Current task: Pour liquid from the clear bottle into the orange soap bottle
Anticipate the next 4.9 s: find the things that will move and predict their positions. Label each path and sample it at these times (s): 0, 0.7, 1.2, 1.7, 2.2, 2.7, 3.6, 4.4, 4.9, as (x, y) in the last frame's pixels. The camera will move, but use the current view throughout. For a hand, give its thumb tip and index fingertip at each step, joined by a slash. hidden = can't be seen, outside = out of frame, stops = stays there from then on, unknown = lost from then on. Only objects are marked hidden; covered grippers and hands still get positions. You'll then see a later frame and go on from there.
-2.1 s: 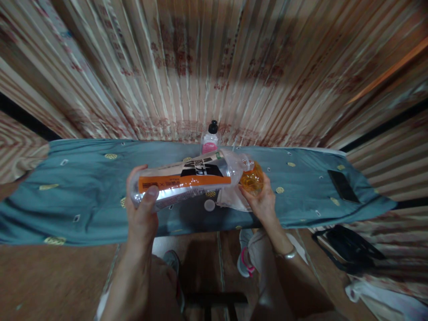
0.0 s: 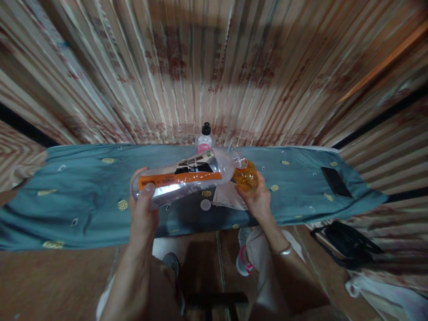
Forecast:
left hand: (152, 183)/(146, 172) (151, 182)/(145, 171) (151, 180)/(145, 167) (151, 181)/(141, 166) stops

